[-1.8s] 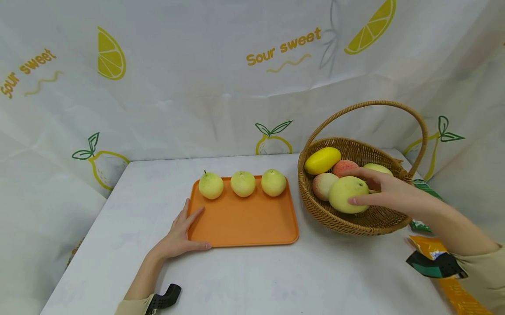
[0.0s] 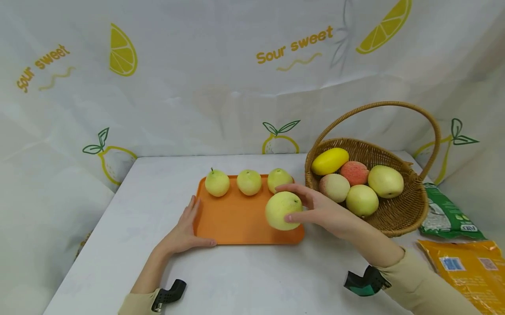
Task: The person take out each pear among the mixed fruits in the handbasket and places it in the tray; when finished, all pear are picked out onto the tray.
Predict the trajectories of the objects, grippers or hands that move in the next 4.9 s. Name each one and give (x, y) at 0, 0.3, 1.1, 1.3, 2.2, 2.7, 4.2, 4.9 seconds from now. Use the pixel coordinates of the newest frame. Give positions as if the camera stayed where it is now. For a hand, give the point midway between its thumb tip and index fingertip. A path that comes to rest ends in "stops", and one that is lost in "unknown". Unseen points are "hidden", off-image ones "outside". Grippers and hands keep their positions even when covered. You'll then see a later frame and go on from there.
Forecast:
pale yellow-green pear: (283, 211) (275, 216) (253, 220) (248, 221) (222, 220) (214, 218) stops
right hand: (286, 203) (278, 209) (254, 214) (249, 215) (223, 214) (214, 212) (223, 218) (244, 223)

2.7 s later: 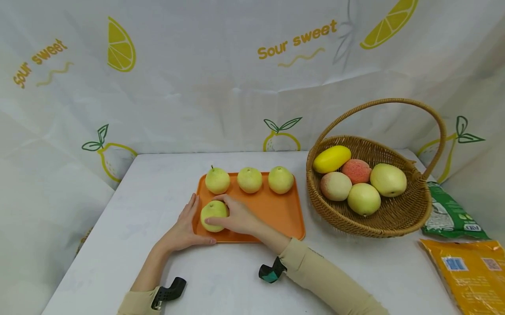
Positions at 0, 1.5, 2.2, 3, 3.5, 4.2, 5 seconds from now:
right hand: (214, 210) (223, 216) (245, 222) (279, 217) (312, 212) (350, 197) (368, 198)

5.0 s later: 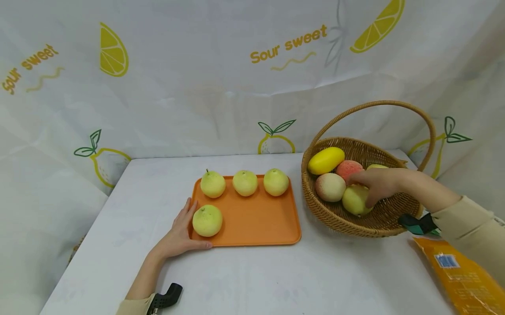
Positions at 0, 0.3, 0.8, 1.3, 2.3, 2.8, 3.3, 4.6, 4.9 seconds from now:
pale yellow-green pear: (357, 200) (357, 205) (356, 210) (354, 216) (347, 197) (342, 192) (337, 187) (307, 186) (297, 190)
right hand: (362, 199) (365, 203) (362, 210) (360, 219) (350, 200) (345, 187) (343, 183) (310, 182) (298, 186)

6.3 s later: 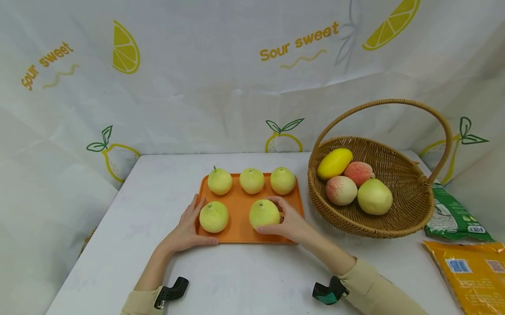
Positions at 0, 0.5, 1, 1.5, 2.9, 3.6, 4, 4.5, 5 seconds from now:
pale yellow-green pear: (264, 215) (257, 218) (251, 217) (249, 218) stops
right hand: (267, 214) (260, 216) (253, 216) (253, 218) (284, 210) (324, 190) (343, 180) (362, 176) (381, 187)

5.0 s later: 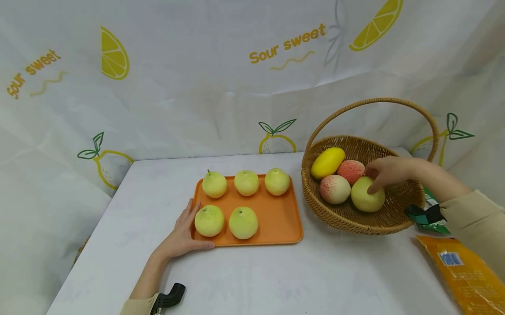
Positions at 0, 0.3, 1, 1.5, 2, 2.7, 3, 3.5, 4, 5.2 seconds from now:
pale yellow-green pear: (368, 194) (365, 202) (365, 203) (363, 199) (359, 196) (345, 191) (343, 189) (337, 187) (327, 185) (295, 209)
right hand: (373, 184) (368, 196) (371, 204) (368, 196) (364, 194) (353, 187) (351, 186) (345, 183) (333, 182) (295, 210)

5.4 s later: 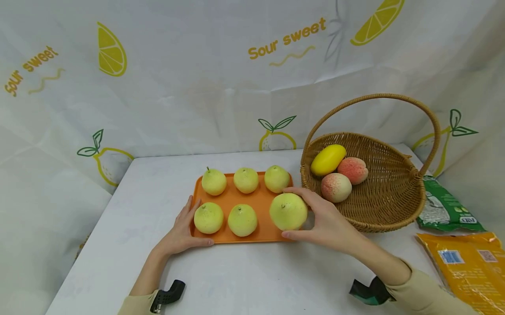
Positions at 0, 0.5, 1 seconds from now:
pale yellow-green pear: (288, 212) (280, 218) (277, 219)
right hand: (289, 212) (282, 218) (280, 219)

